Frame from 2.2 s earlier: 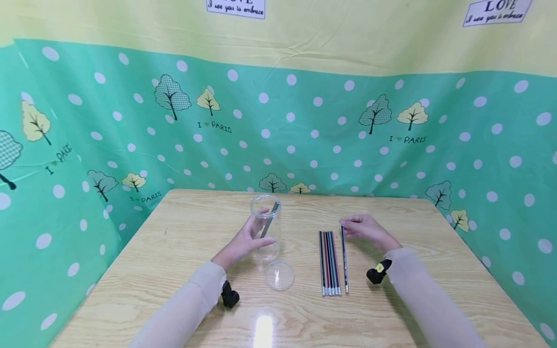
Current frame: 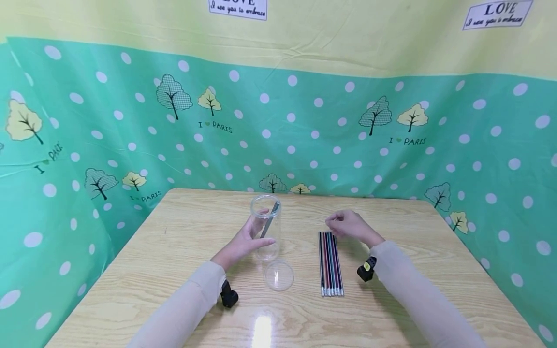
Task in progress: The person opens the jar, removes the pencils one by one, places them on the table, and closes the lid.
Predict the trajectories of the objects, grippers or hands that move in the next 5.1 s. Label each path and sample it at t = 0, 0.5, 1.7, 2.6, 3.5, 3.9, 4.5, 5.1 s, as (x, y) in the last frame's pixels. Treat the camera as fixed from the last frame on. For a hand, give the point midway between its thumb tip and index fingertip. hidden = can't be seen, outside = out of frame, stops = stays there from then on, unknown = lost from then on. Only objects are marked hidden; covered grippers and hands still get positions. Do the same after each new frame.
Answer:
teal striped pencil: (268, 221) (268, 221) (268, 221) (266, 223) (266, 221) (267, 214) (273, 204) (284, 194)
right hand: (325, 224) (305, 215) (274, 205) (265, 205) (262, 203) (269, 190) (281, 179) (299, 168)

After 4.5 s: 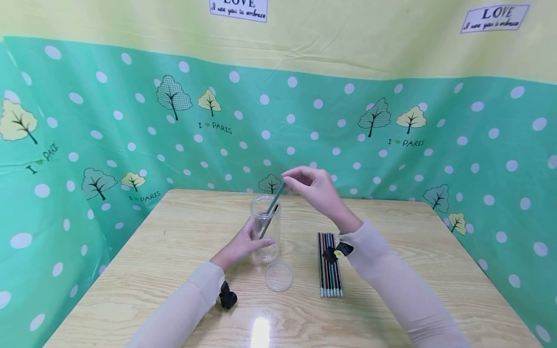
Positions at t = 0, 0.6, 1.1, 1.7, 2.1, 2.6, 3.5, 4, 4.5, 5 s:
teal striped pencil: (272, 204) (283, 194) (299, 188) (317, 186) (328, 198) (341, 210) (346, 243) (343, 259) (340, 264) (340, 265)
right hand: (281, 179) (299, 168) (321, 161) (345, 161) (349, 164) (351, 172) (343, 207) (337, 225) (334, 231) (333, 233)

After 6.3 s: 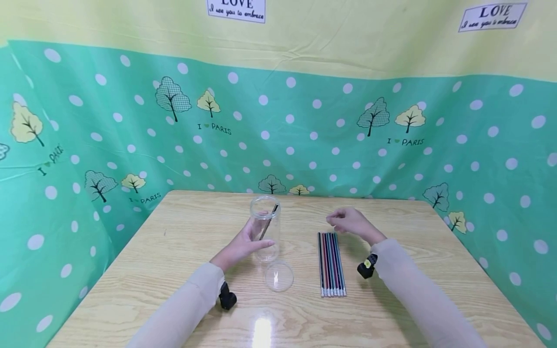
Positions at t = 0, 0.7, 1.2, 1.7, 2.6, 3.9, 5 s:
black striped pencil: (268, 222) (268, 222) (268, 222) (268, 222) (266, 221) (261, 225) (274, 208)
right hand: (326, 221) (304, 213) (285, 209) (277, 206) (269, 203) (261, 205) (283, 186)

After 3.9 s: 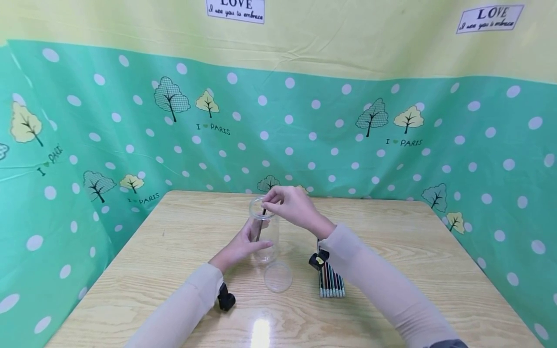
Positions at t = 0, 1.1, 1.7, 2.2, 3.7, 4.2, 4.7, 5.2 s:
black striped pencil: (260, 225) (273, 208) (277, 204) (288, 197) (339, 215) (349, 228) (350, 247) (346, 260)
right hand: (260, 206) (282, 187) (295, 182) (312, 176) (353, 181) (352, 187) (345, 207) (339, 224)

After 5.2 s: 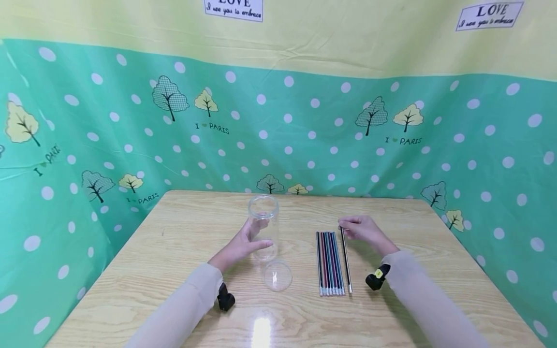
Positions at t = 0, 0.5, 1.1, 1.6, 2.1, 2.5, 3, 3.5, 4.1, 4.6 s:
right hand: (339, 223) (336, 230) (333, 232) (333, 233) (334, 233) (334, 233) (325, 228) (293, 248) (277, 275) (274, 281)

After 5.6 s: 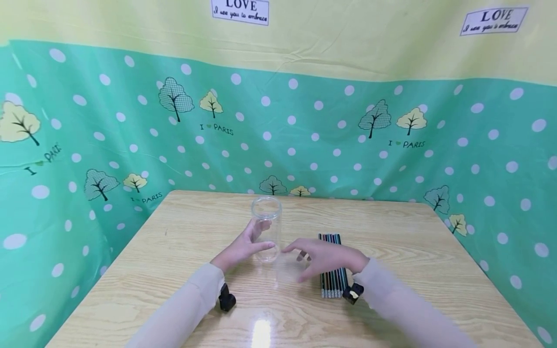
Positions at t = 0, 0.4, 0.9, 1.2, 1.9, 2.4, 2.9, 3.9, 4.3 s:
clear round plastic lid: (290, 267) (296, 248) (296, 230) (292, 219) (274, 206) (267, 206) stops
right hand: (287, 267) (293, 249) (294, 231) (290, 221) (272, 209) (264, 208) (262, 210) (262, 205) (264, 205)

